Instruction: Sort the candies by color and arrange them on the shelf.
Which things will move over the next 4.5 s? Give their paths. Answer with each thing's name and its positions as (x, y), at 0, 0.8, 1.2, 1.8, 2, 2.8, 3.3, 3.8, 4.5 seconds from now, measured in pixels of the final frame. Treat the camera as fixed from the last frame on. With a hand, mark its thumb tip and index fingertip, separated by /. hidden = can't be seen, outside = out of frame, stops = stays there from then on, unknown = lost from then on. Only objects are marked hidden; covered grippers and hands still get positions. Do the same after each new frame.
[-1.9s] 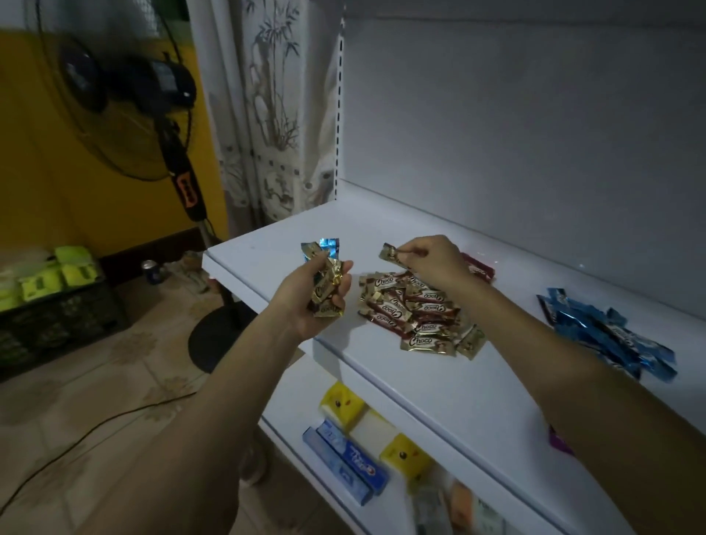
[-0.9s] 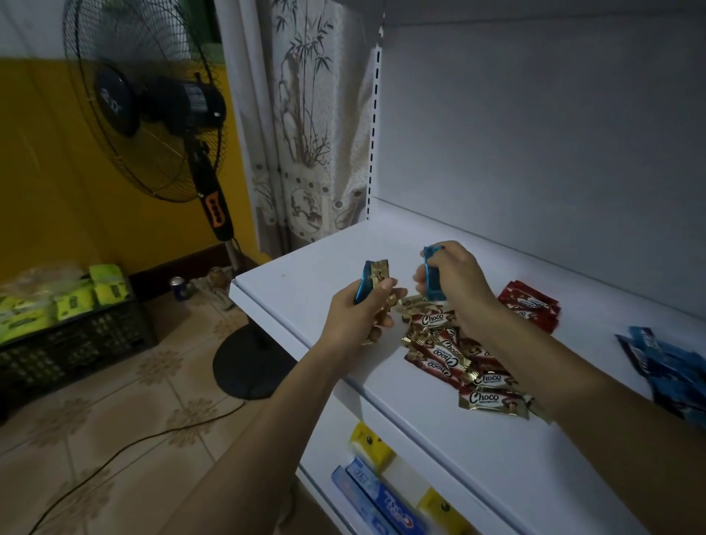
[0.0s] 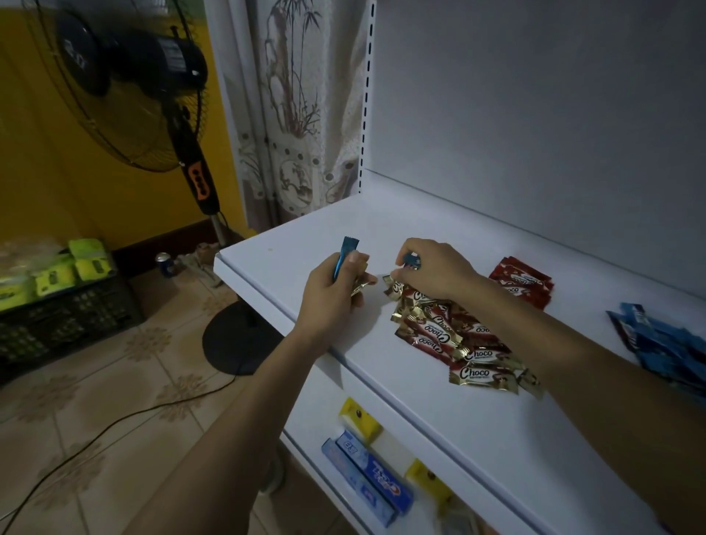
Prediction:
handful of gold and blue candies: (353, 276) (546, 294) (688, 364) (568, 342) (524, 308) (350, 287) (358, 296) (352, 310) hidden
blue candy: (411, 260) (594, 293) outside hidden hidden hidden hidden hidden hidden
gold candy: hidden hidden hidden (594, 322) (550, 291) (394, 293) hidden hidden hidden
gold candy: hidden hidden hidden hidden hidden (370, 271) (410, 281) hidden hidden
blue candy: (345, 256) (543, 266) (698, 315) (564, 278) (510, 266) (328, 271) (340, 266) (334, 269) (352, 262)
left hand: (354, 250)/(369, 259) (554, 267)/(575, 285) outside (579, 278)/(602, 295) (524, 266)/(557, 286) (347, 270)/(358, 275) (345, 253)/(375, 258) (335, 255)/(367, 252) (365, 254)/(381, 246)
right hand: (392, 269)/(399, 261) (597, 274)/(592, 272) outside (590, 325)/(590, 325) (550, 271)/(555, 287) (385, 270)/(399, 270) (429, 258)/(428, 262) (411, 271)/(408, 260) (447, 278)/(442, 273)

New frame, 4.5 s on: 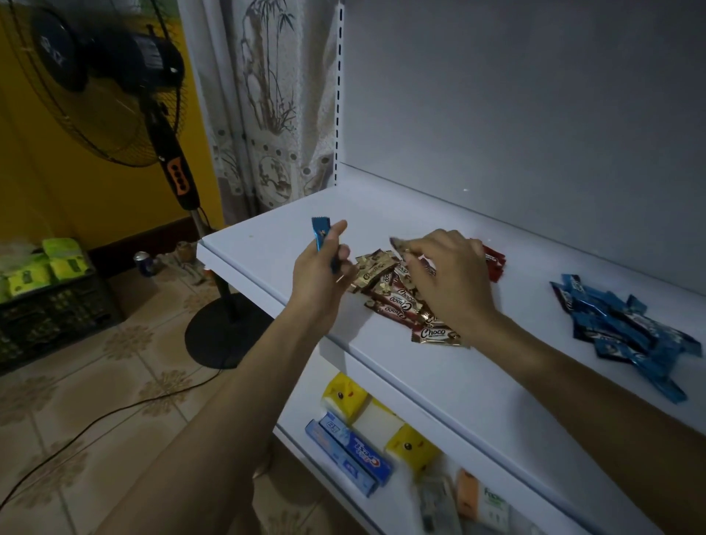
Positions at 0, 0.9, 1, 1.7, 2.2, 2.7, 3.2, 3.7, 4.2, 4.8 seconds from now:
blue candy: (324, 240) (563, 273) (634, 287) (666, 333) hidden hidden hidden hidden hidden hidden
left hand: (335, 233)/(349, 225) (541, 261)/(540, 261) (624, 285)/(592, 260) (664, 362)/(660, 313) outside outside outside outside outside outside
right hand: (407, 251)/(403, 248) (587, 272)/(582, 267) (660, 293)/(661, 287) (672, 343)/(681, 343) outside outside outside outside outside outside

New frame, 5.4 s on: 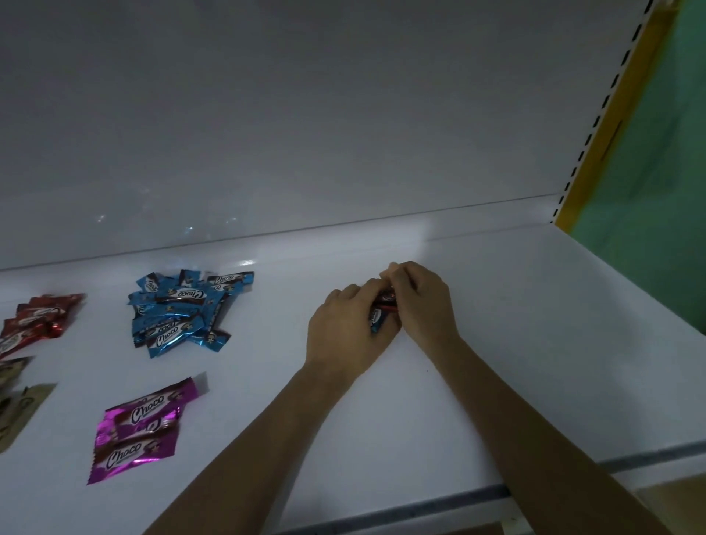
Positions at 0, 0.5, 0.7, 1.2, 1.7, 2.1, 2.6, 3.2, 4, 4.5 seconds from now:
bunch of mixed-color candies: (383, 308) (368, 293) (366, 293) (365, 293) (312, 295) (315, 297) (238, 253) outside (3, 388) (41, 385)
magenta candy: hidden (412, 350) (412, 350) (412, 350) (388, 318) (349, 308) (242, 314) (117, 321) (132, 354) (173, 374)
red candy: hidden (364, 272) (361, 271) (360, 271) (290, 278) (292, 280) (209, 255) outside outside outside
magenta candy: hidden hidden hidden hidden hidden hidden hidden outside (3, 380) (44, 381)
gold candy: hidden (383, 318) (382, 315) (384, 318) (335, 308) (339, 316) (208, 324) (16, 336) (27, 417) (63, 417)
left hand: (396, 312)/(388, 285) (365, 279)/(364, 283) (363, 276)/(364, 283) (363, 276)/(361, 288) (298, 280)/(316, 291) (308, 277)/(327, 294) (227, 247)/(245, 253) outside outside/(7, 420) outside/(43, 420)
right hand: (397, 266)/(382, 277) (398, 259)/(389, 278) (395, 258)/(384, 277) (418, 282)/(414, 289) (389, 311)/(396, 314) (348, 260)/(326, 294) (245, 238)/(244, 237) (84, 273)/(59, 308) (54, 350)/(71, 359) (132, 302)/(134, 352)

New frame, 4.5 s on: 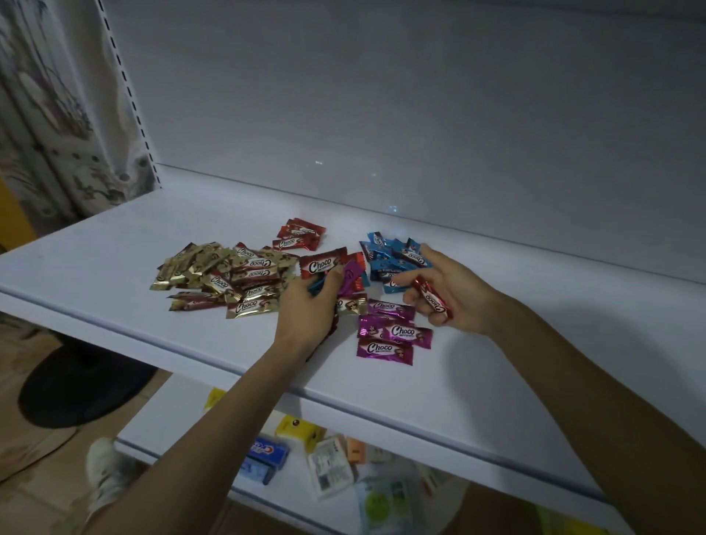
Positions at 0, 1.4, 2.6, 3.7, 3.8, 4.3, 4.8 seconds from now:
bunch of mixed-color candies: (336, 278) (286, 247) (297, 262) (249, 263) (246, 261) (250, 255) (310, 271)
red candy: (323, 264) (263, 227) hidden hidden hidden hidden hidden
magenta candy: (351, 276) (300, 239) (309, 255) (249, 248) (248, 246) (253, 242) (324, 249)
gold candy: (352, 304) (300, 263) (307, 281) (257, 273) (256, 271) (260, 268) (325, 279)
left hand: (335, 264)/(333, 301) (284, 224)/(295, 249) (295, 245)/(309, 263) (239, 241)/(263, 247) (238, 240)/(261, 243) (241, 232)/(264, 242) (308, 237)/(331, 251)
right hand: (417, 247)/(390, 283) (267, 212)/(265, 219) (307, 229)/(304, 237) (291, 254)/(290, 238) (290, 249)/(289, 234) (288, 262)/(279, 247) (316, 244)/(314, 240)

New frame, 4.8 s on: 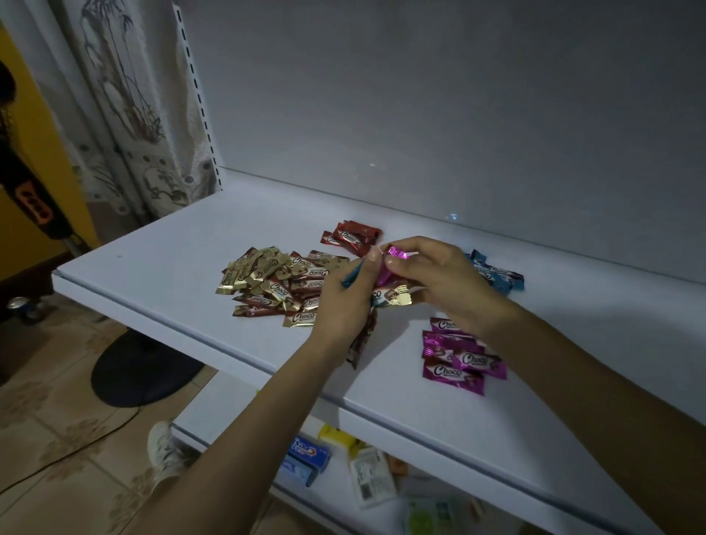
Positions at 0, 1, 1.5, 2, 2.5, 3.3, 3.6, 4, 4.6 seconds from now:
bunch of mixed-color candies: (378, 287) (424, 323) (432, 292) (424, 295) (424, 293) (398, 284) (316, 247) (318, 242) (350, 299)
blue candy: hidden (461, 306) (472, 260) (490, 265) hidden hidden hidden hidden hidden
red candy: hidden (443, 307) (449, 280) (439, 280) (440, 282) (432, 252) (365, 226) hidden hidden
gold candy: (394, 296) (430, 338) (440, 307) (433, 303) (434, 305) (413, 284) (326, 242) (327, 235) (405, 276)
left hand: (377, 251)/(400, 266) (424, 293)/(444, 296) (433, 267)/(450, 269) (423, 267)/(440, 272) (421, 269)/(439, 273) (395, 246)/(413, 248) (307, 213)/(323, 210) (312, 215)/(328, 211) (347, 261)/(363, 262)
right hand: (386, 258)/(381, 253) (462, 292)/(452, 311) (496, 256)/(488, 259) (469, 267)/(474, 251) (459, 274)/(458, 258) (447, 249)/(444, 242) (378, 218)/(377, 215) (359, 206)/(352, 227) (417, 272)/(405, 268)

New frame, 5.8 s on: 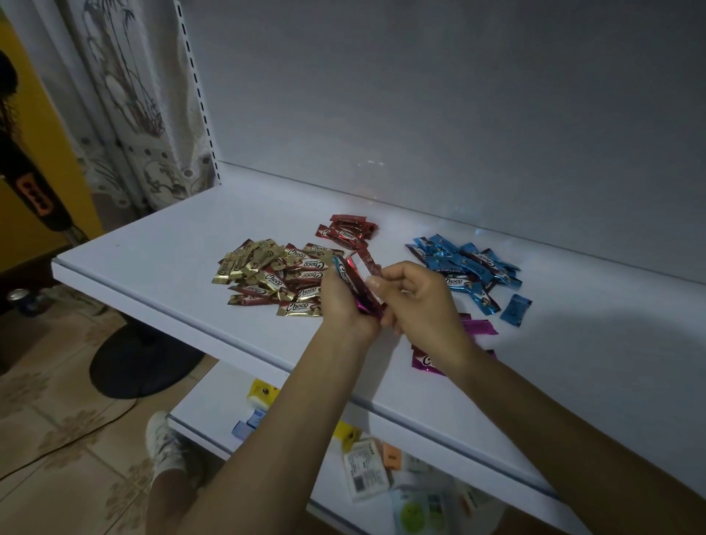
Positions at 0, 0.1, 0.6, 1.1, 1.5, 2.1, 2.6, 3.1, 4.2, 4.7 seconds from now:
bunch of mixed-color candies: (355, 287) (353, 282) (294, 245) (306, 241) (395, 276) (417, 274) (433, 245) (417, 253) (475, 301) (396, 283)
red candy: (367, 265) (368, 268) (347, 226) (347, 227) hidden hidden hidden hidden hidden hidden
blue candy: hidden hidden hidden hidden (411, 269) (480, 278) hidden hidden hidden hidden
magenta candy: hidden hidden hidden hidden hidden (423, 269) (479, 232) (465, 253) hidden hidden
blue candy: hidden hidden hidden hidden hidden hidden hidden hidden (490, 290) (474, 265)
left hand: (342, 256)/(375, 266) (339, 252)/(369, 266) (287, 220)/(305, 215) (303, 220)/(319, 214) (403, 251)/(419, 250) (427, 256)/(435, 248) (441, 232)/(453, 233) (419, 241)/(439, 251) (492, 256)/(469, 320) (401, 243)/(430, 268)
right hand: (369, 279)/(371, 282) (371, 274)/(368, 276) (357, 226)/(357, 223) (370, 221)/(364, 220) (415, 260)/(411, 270) (487, 264)/(498, 264) (477, 234)/(473, 240) (474, 251)/(466, 259) (524, 281)/(500, 294) (490, 261)/(487, 262)

